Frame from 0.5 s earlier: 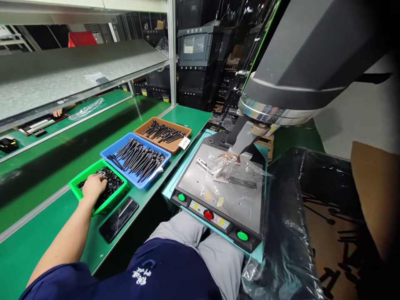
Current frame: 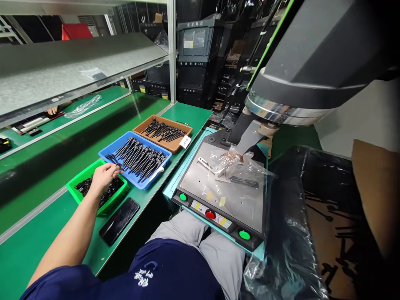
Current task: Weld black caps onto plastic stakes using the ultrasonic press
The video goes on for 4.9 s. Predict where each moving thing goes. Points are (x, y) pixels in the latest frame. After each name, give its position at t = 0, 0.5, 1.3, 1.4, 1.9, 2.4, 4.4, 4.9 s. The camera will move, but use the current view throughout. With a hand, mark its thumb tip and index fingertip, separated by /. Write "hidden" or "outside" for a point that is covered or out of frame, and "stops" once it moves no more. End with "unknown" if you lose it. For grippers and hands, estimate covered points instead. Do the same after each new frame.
black plastic stake: hidden hidden (230, 214) (230, 213) (229, 215) (227, 217) (229, 180) (235, 158)
small black cap: (120, 168) (193, 175) (222, 194) (222, 193) (222, 198) (222, 200) (233, 168) (238, 153)
clear plastic film: (238, 165) (238, 165) (238, 165) (238, 165) (238, 165) (238, 165) (231, 161) (222, 159)
left hand: (120, 167)/(118, 169) (191, 178)/(190, 179) (216, 200)/(222, 196) (217, 198)/(221, 197) (218, 198)/(220, 196) (218, 199)/(220, 197) (227, 176)/(230, 167) (227, 171)/(229, 164)

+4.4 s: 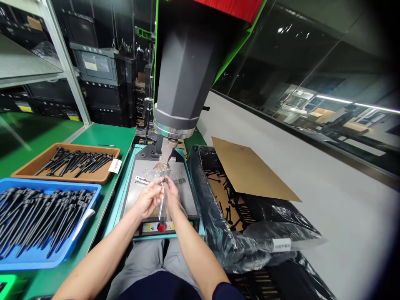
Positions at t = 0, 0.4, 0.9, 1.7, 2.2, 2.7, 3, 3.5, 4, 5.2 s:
black plastic stake: (165, 190) (164, 169) (161, 172) (163, 175) stops
small black cap: (165, 178) (165, 165) stops
clear plastic film: (161, 173) (155, 174) (155, 175) (164, 184) (163, 179) (163, 165) (165, 171) stops
left hand: (162, 188)/(163, 179) (161, 184)/(161, 176) (159, 185)/(158, 177) (163, 185)/(160, 176) (141, 166)/(151, 171) (149, 160)/(147, 159) (148, 163)/(148, 162) (150, 165)/(151, 165) (147, 167)/(150, 171) (127, 225)/(123, 211)
right hand: (163, 182)/(162, 177) (164, 167)/(164, 163) (164, 165)/(162, 162) (177, 208)/(176, 187) (198, 185)/(187, 184) (193, 166)/(195, 165) (190, 167)/(191, 170) (191, 168)/(193, 174) unknown

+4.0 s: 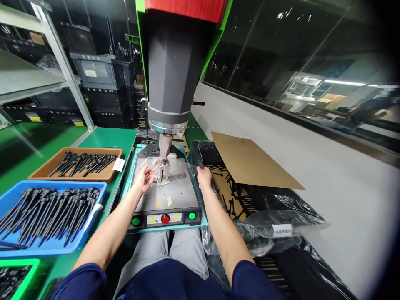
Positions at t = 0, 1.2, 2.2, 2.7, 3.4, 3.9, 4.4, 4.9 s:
black plastic stake: (162, 170) (162, 170) (162, 170) (162, 170) (162, 168) (166, 191) (161, 190) (113, 194)
small black cap: (164, 162) (164, 162) hidden hidden (164, 162) (168, 181) (161, 189) (117, 186)
clear plastic film: (170, 170) (168, 170) (166, 173) (165, 170) (158, 167) (161, 171) (166, 171) (166, 171)
left hand: (148, 164)/(151, 168) (133, 218)/(129, 206) (159, 180)/(155, 170) (155, 170)/(152, 163) (154, 169)/(152, 162) (155, 176)/(153, 170) (160, 199)/(162, 197) (116, 202)/(116, 197)

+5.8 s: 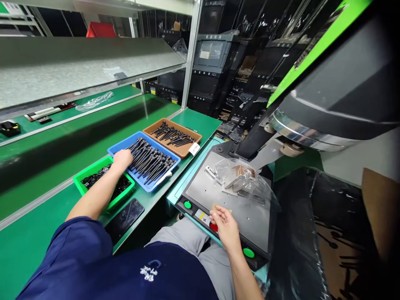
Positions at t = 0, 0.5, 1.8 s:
right hand: (213, 211)/(214, 207) (216, 216)/(216, 213) (214, 222)/(211, 221)

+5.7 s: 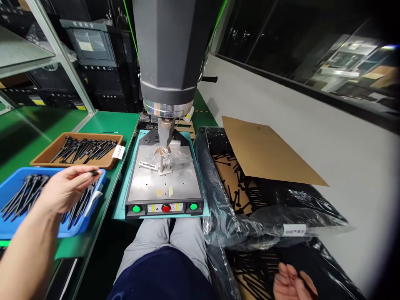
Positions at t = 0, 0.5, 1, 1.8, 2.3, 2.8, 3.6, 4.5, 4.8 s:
black plastic stake: (306, 285) (172, 206) (171, 202) (175, 202) (176, 200) (163, 183) (167, 158) (163, 159) (162, 160)
small black cap: (95, 173) (160, 186) (167, 191) (172, 193) (170, 184) (162, 167) (169, 152) (166, 150) (164, 151)
clear plastic film: (168, 157) (168, 157) (168, 157) (168, 157) (168, 157) (163, 158) (161, 157) (157, 155) (156, 155)
left hand: (94, 172)/(93, 169) (158, 188)/(156, 182) (163, 192)/(162, 189) (169, 196)/(171, 192) (164, 174)/(164, 172) (151, 158)/(151, 159) (153, 154)/(152, 154) (151, 149)/(149, 150) (150, 150)/(148, 150)
right hand: (298, 273)/(295, 262) (169, 210)/(164, 208) (169, 204)/(164, 204) (173, 205)/(169, 210) (172, 183)/(169, 182) (160, 166)/(162, 160) (166, 155)/(169, 149) (164, 151)/(164, 146) (165, 150)/(163, 146)

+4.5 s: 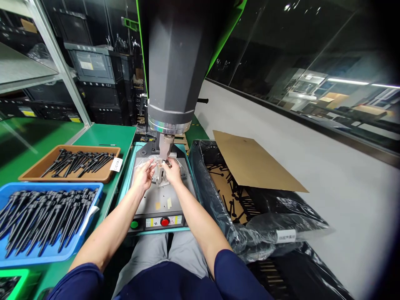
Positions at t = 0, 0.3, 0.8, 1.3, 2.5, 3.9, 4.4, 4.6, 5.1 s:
clear plastic film: (156, 167) (156, 167) (157, 168) (159, 168) (162, 170) (169, 170) stops
left hand: (151, 162)/(150, 162) (150, 162)/(149, 162) (151, 163)/(149, 163) (152, 165)/(150, 166) (152, 174)/(155, 177) (161, 185)/(161, 187) (134, 214)/(131, 208) (134, 222)/(127, 209) (133, 225)/(125, 211)
right hand: (164, 163)/(164, 159) (165, 162)/(163, 159) (161, 165)/(165, 160) (181, 163)/(177, 163) (182, 166)/(179, 169) (186, 169)/(183, 173) (196, 205)/(201, 197) (193, 215)/(199, 204) (194, 218)/(200, 205)

